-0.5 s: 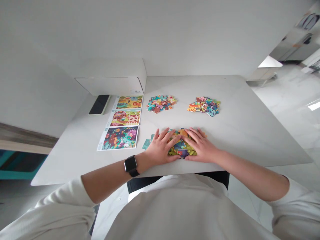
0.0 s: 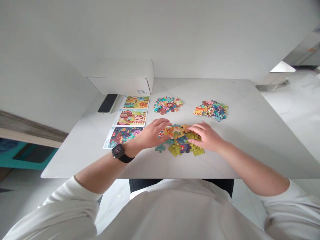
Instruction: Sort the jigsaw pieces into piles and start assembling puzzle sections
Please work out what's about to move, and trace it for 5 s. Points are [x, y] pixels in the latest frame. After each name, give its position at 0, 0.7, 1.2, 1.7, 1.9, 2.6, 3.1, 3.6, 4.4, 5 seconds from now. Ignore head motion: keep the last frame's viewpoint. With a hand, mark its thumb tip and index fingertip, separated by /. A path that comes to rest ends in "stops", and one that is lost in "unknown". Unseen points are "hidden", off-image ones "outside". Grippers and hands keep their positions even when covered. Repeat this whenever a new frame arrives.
orange jigsaw piece: hidden [168, 132] [170, 125] [167, 110] [166, 107] hidden hidden hidden hidden hidden
cream, green and teal jigsaw piece: hidden hidden [175, 134] [180, 123] [182, 120] [188, 113] [211, 101] [219, 112] hidden hidden
left hand: [170, 137]/[173, 125] [163, 135]/[167, 122] [167, 125]/[163, 124] [164, 115]/[161, 115] [161, 110]/[159, 110] [157, 107]/[155, 105] [163, 113]/[162, 113] [166, 117]/[165, 115] [176, 136]/[176, 131] [173, 127]/[173, 128]
right hand: [188, 140]/[185, 130] [178, 131]/[177, 125] [178, 133]/[179, 131] [185, 121]/[186, 122] [187, 118]/[189, 119] [193, 114]/[195, 114] [215, 100]/[217, 102] [220, 105]/[222, 108] [185, 132]/[183, 127] [195, 112]/[193, 117]

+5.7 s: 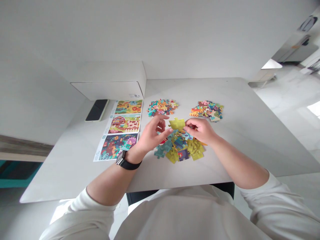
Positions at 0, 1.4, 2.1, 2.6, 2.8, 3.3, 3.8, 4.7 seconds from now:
lime green jigsaw piece: [178, 124] [209, 107] [209, 106] hidden hidden hidden hidden hidden
dark blue jigsaw piece with leaf pattern: hidden [214, 117] [191, 122] [200, 110] [208, 106] [212, 107] [212, 110] hidden
left hand: [171, 130]/[170, 120] [169, 131]/[170, 117] [172, 130]/[173, 124] [173, 130]/[173, 126] [173, 130]/[173, 126] [173, 131]/[173, 127] [173, 131]/[174, 127] [169, 132]/[172, 129]
right hand: [182, 129]/[185, 131] [210, 107]/[213, 111] [194, 119]/[193, 115] [203, 111]/[205, 108] [210, 106]/[214, 105] [214, 107]/[217, 106] [214, 111]/[215, 109] [182, 141]/[181, 136]

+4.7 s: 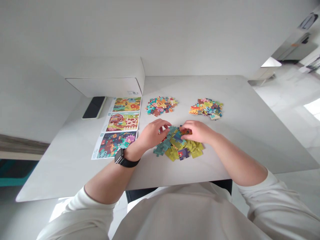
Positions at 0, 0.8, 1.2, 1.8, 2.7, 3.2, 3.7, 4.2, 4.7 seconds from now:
blue and teal jigsaw piece: [178, 137] [176, 124] [179, 127] [220, 106] hidden hidden hidden hidden hidden
purple patterned jigsaw piece: hidden hidden hidden hidden [191, 128] [183, 121] [167, 120] [150, 113] hidden
left hand: [168, 130]/[171, 127] [173, 128]/[170, 123] [174, 128]/[172, 124] [170, 126]/[170, 124] [167, 126]/[169, 124] [172, 125]/[172, 126] [162, 119]/[159, 123] [146, 115]/[144, 108] [160, 122]/[162, 118]
right hand: [181, 139]/[180, 134] [178, 128]/[179, 125] [182, 127]/[182, 125] [219, 109]/[221, 110] [195, 127]/[196, 126] [190, 124]/[188, 122] [187, 125]/[183, 121] [194, 130]/[190, 126] [193, 129]/[195, 127]

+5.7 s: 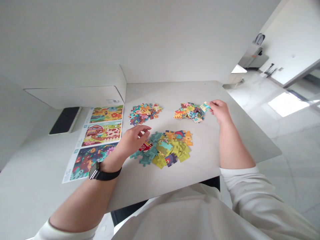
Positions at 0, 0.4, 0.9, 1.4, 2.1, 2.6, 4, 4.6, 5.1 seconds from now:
red and turquoise jigsaw piece: [179, 135] [179, 135] [181, 137] [183, 136] [182, 112] [201, 104] hidden hidden hidden
navy and teal jigsaw piece with orange spot: hidden hidden hidden hidden hidden hidden hidden [179, 125] [156, 127]
left hand: [149, 132]/[151, 130] [149, 133]/[151, 130] [149, 133]/[151, 130] [149, 133]/[151, 130] [149, 133]/[151, 130] [150, 133]/[151, 131] [149, 133]/[150, 130] [149, 133]/[151, 130] [152, 130]/[148, 136]
right hand: [206, 102]/[209, 105] [205, 110]/[205, 112] [182, 136]/[181, 134] [182, 135]/[181, 133] [184, 118]/[185, 115] [200, 107]/[205, 106] [187, 139]/[182, 133] [182, 127]/[184, 127] [170, 132]/[167, 133]

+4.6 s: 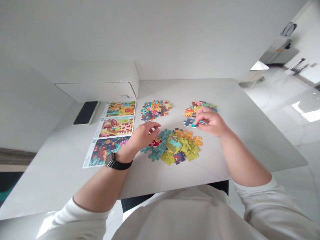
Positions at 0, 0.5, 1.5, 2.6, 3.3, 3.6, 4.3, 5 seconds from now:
navy and teal jigsaw piece with orange spot: [190, 123] [167, 123] hidden hidden hidden hidden hidden hidden
dark blue jigsaw piece: hidden hidden [187, 130] [150, 116] hidden hidden hidden hidden
blue jigsaw piece with yellow-orange stripe: hidden hidden hidden hidden hidden [198, 135] [174, 134] [173, 125]
left hand: [159, 129]/[161, 126] [163, 126]/[158, 132] [157, 123]/[157, 120] [146, 118]/[143, 113] [158, 125]/[158, 122] [158, 125]/[158, 123] [174, 136]/[169, 137] [169, 129]/[165, 132]
right hand: [193, 126]/[195, 125] [180, 130]/[178, 130] [191, 129]/[189, 130] [186, 125]/[183, 125] [200, 139]/[197, 135] [200, 142]/[196, 135] [178, 135]/[176, 135] [177, 127]/[179, 131]

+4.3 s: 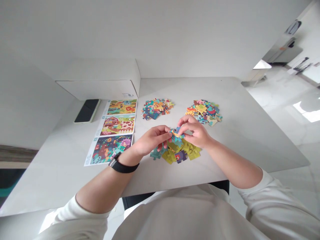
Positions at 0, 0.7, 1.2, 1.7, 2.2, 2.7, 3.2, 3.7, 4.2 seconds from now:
blue jigsaw piece with yellow-orange stripe: [177, 133] [175, 124] [201, 105] [209, 115] hidden hidden hidden hidden hidden
light blue and yellow jigsaw piece: hidden hidden hidden hidden [184, 134] [182, 125] [175, 132] [156, 111] [154, 111]
left hand: [176, 135]/[171, 136] [171, 128]/[166, 131] [168, 127]/[165, 129] [165, 125]/[162, 126] [164, 124]/[161, 125] [167, 126]/[165, 128] [172, 131]/[168, 133] [154, 115]/[150, 116] [156, 120]/[156, 117]
right hand: [180, 134]/[179, 135] [180, 126]/[180, 130] [203, 108]/[205, 112] [209, 113]/[213, 116] [187, 141]/[186, 137] [190, 124]/[190, 123] [181, 131]/[180, 129] [185, 124]/[183, 114] [181, 144]/[181, 133]

